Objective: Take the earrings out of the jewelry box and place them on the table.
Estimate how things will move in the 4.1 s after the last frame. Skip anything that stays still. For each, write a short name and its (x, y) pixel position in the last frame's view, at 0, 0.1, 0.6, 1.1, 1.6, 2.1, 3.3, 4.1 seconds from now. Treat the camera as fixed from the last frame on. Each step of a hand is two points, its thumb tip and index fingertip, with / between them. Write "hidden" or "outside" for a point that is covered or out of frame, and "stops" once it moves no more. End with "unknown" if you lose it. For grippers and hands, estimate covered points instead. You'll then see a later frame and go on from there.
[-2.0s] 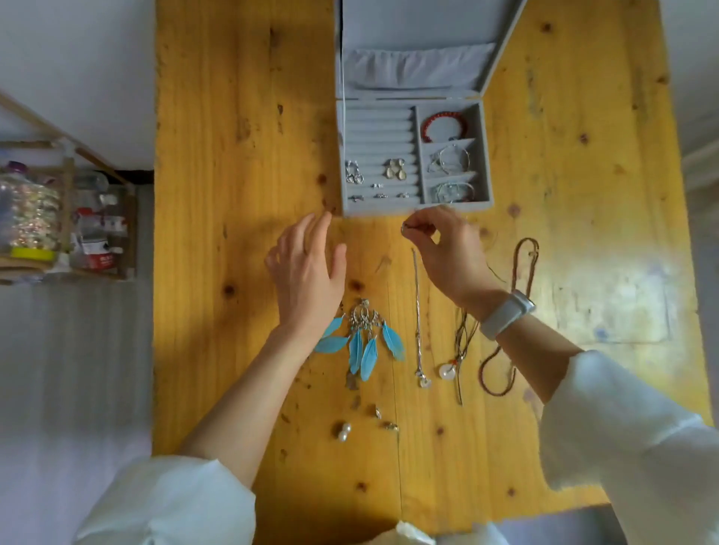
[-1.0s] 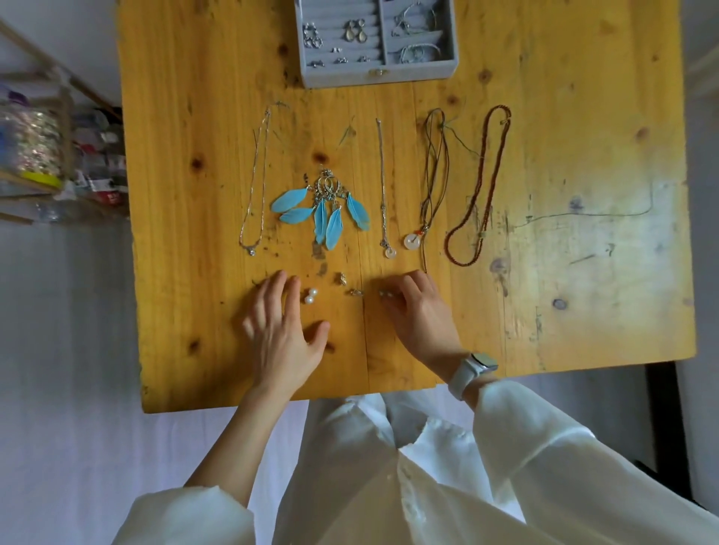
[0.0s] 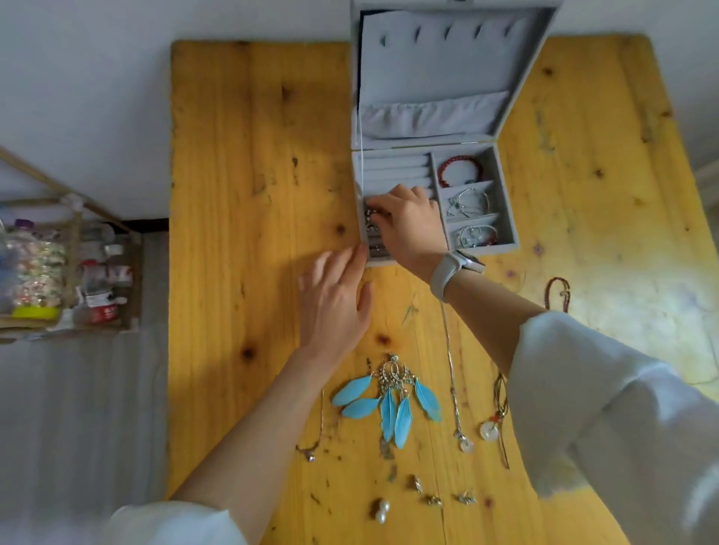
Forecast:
silver dangling earrings: (370, 214) (371, 213) (396, 232) (504, 496) (508, 488) stops
gold teardrop earrings: (416, 215) (416, 215) (416, 215) (416, 215) (416, 215) (416, 215) (502, 317) (554, 489)
left hand: (368, 280)/(362, 249) (366, 281)/(361, 249) (368, 285)/(362, 254) (457, 481)/(456, 438) (445, 483)/(446, 447) (420, 324)/(416, 294) (416, 336)/(409, 307) (449, 470)/(446, 436)
right hand: (377, 207)/(370, 195) (375, 209)/(368, 198) (404, 229)/(400, 229) (509, 497)/(507, 494) (526, 493)/(514, 477) (494, 338)/(480, 321) (490, 308)/(488, 303) (555, 493)/(559, 476)

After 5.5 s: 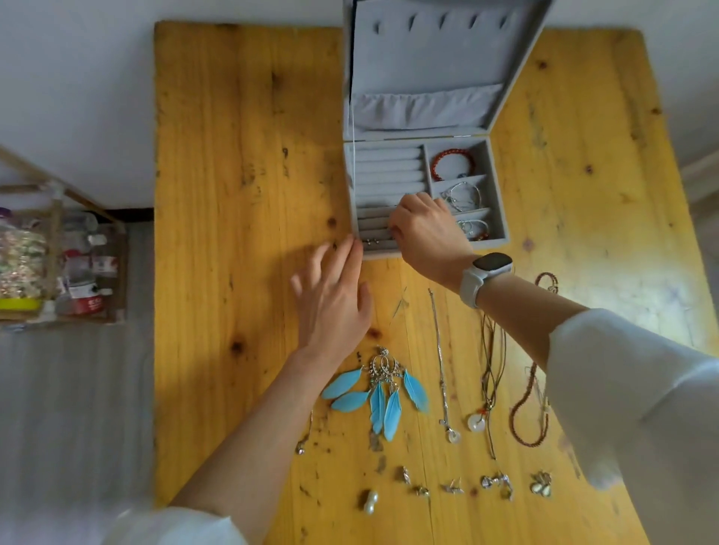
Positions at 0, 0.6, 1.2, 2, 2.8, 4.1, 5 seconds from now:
tiny pearl stud earrings: hidden (388, 226) (398, 465) outside stops
dark silver stud earrings: (370, 240) (370, 240) (370, 240) (370, 240) (370, 240) hidden (391, 246)
left hand: (364, 284)/(356, 244) (363, 281)/(357, 244) (313, 464)/(312, 430) (308, 536)/(293, 494) (363, 327)/(350, 288) (354, 284)/(351, 258) (347, 340)/(335, 302)
right hand: (404, 224)/(401, 224) (389, 217)/(392, 217) (400, 457)/(398, 454) outside (420, 302)/(407, 284) (376, 229)/(380, 229) (413, 247)/(394, 237)

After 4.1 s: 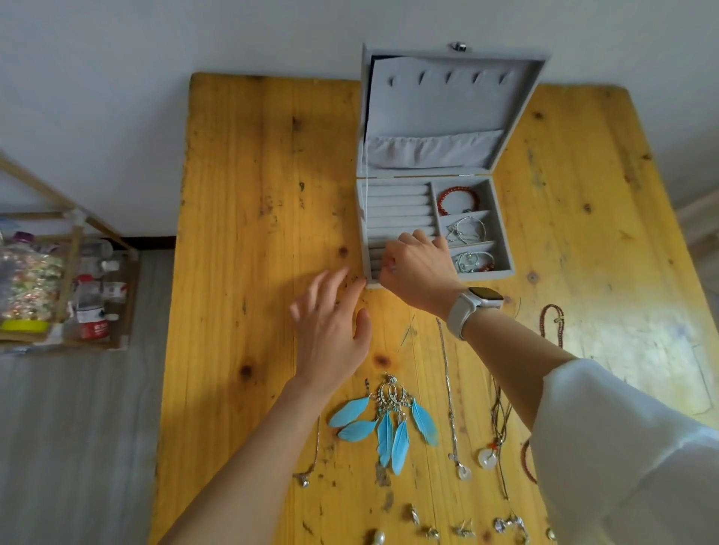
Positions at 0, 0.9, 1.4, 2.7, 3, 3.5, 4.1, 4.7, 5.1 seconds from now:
dark silver stud earrings: hidden (400, 273) (389, 270) outside outside outside stops
small silver stud earrings: (404, 268) (404, 268) (404, 268) (404, 268) (404, 268) (404, 268) (404, 268) (418, 287) (429, 302)
left hand: (365, 310)/(361, 285) (355, 366)/(345, 328) (351, 339)/(333, 298) outside outside outside (367, 362)/(360, 325) (373, 315)/(372, 277) (368, 313)/(370, 276)
right hand: (386, 258)/(389, 258) (421, 275)/(403, 266) (392, 263)/(393, 266) outside outside outside (449, 362)/(436, 344) (404, 259)/(416, 272) (409, 262)/(414, 269)

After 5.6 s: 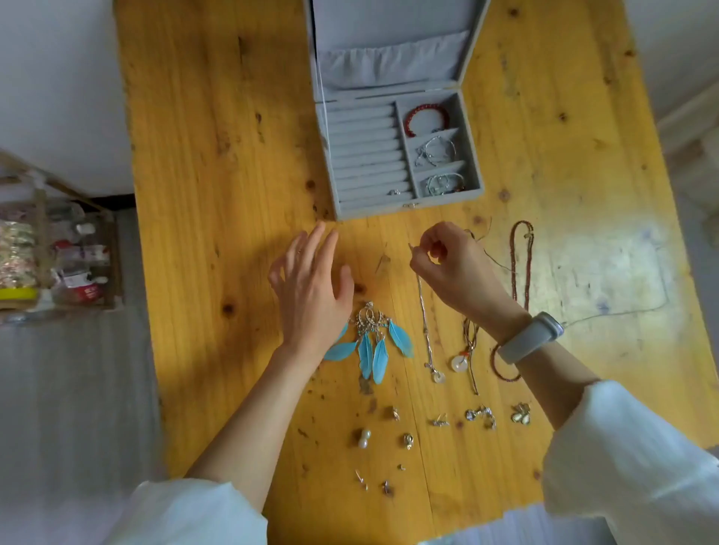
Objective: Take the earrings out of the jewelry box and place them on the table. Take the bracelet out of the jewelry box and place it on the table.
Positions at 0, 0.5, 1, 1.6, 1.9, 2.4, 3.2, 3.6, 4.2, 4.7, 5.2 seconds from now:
small silver stud earrings: (411, 247) (437, 471) (437, 473) (433, 473) (433, 473) (433, 473) (433, 473) (433, 473) (433, 473) (433, 473) hidden
small silver stud earrings: (394, 192) (394, 192) (394, 192) (394, 192) hidden hidden (452, 287) (495, 478) (481, 475) (481, 475) hidden
left hand: (345, 266)/(335, 236) (328, 462)/(321, 426) (329, 463)/(321, 430) (344, 267)/(336, 236) (353, 240)/(344, 202) (352, 240)/(345, 209) (350, 305)/(339, 274) (333, 468)/(316, 431) (335, 481)/(311, 442) (356, 427)/(343, 392) (393, 209)/(383, 176)
right hand: (415, 250)/(420, 250) (439, 472)/(444, 473) (443, 471)/(443, 464) (429, 255)/(422, 249) (400, 184)/(413, 184) (400, 192)/(408, 196) (452, 277)/(456, 280) (489, 477)/(491, 473) (488, 468)/(481, 460) (509, 425)/(495, 410) (458, 156)/(447, 140)

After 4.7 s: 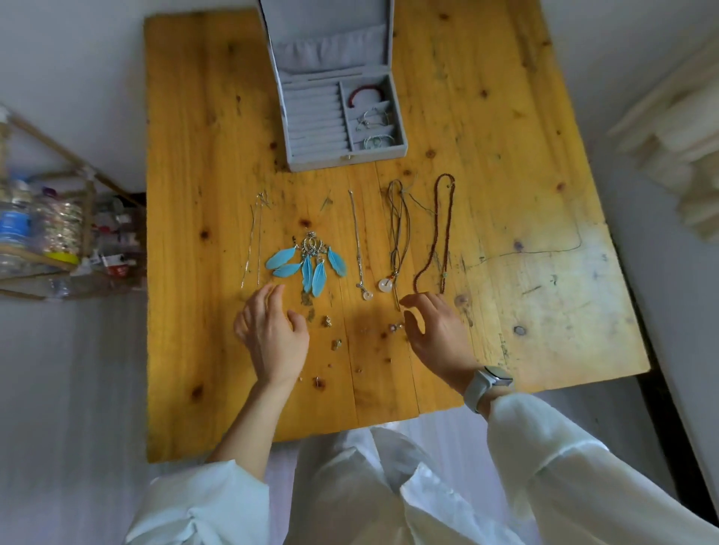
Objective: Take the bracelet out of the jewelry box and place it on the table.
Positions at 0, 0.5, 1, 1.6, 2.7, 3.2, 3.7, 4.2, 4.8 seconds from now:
red bead bracelet: (366, 98) (366, 98) (352, 93) (502, 114) (498, 186) stops
thin silver bracelet: (374, 117) (374, 117) (374, 117) (374, 117) (373, 112) (375, 111) (418, 86) (429, 80) (469, 121)
left hand: (289, 312)/(281, 288) (332, 157)/(325, 133) (335, 140)/(331, 128) (447, 154)/(448, 131) (361, 155)/(338, 138) (353, 146)/(344, 141) (384, 115)/(382, 102) (415, 111)/(411, 104) (407, 99)/(410, 97)
right hand: (407, 310)/(401, 304) (374, 109)/(370, 101) (362, 100)/(359, 105) (506, 121)/(508, 117) (385, 102)/(389, 102) (386, 100)/(384, 104) (430, 79)/(427, 78) (445, 61)/(446, 53) (481, 110)/(477, 109)

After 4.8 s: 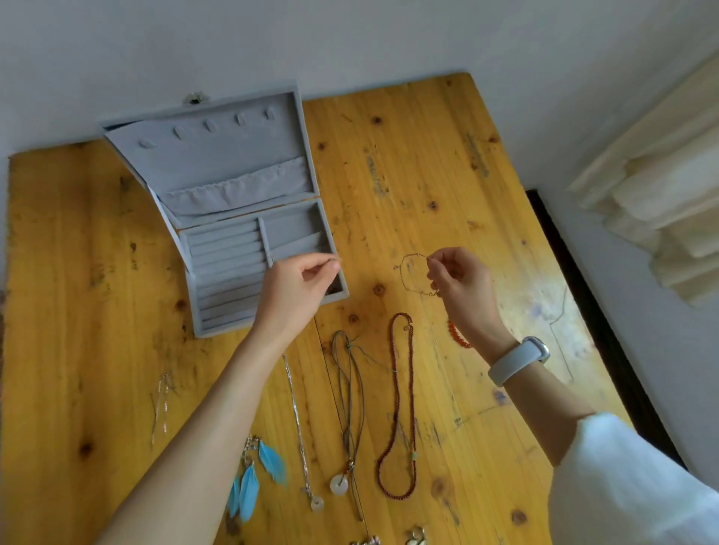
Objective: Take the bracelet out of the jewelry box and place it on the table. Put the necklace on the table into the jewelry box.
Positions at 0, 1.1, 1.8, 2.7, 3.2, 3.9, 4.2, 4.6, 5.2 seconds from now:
thin silver bracelet: (418, 274) (513, 383) stops
pale green cord bracelet with red beads: (314, 289) (314, 289) (314, 289) (347, 297) (519, 478) (518, 470) (518, 470) (518, 470) hidden
thin silver necklace with small pendant: (161, 410) (161, 410) (161, 410) (161, 410) (161, 410) (161, 410) (161, 410) (161, 410) (180, 452)
left hand: (336, 259)/(342, 252) (464, 427)/(468, 392) (315, 335)/(311, 307) (271, 327)/(258, 296) (463, 505)/(463, 455) (433, 533)/(422, 486) outside outside (122, 493)/(88, 453)
right hand: (432, 257)/(427, 261) (546, 389)/(530, 376) (375, 307)/(366, 294) (358, 290)/(355, 284) (535, 471)/(523, 460) outside/(482, 513) outside outside/(208, 542) (161, 375)/(168, 355)

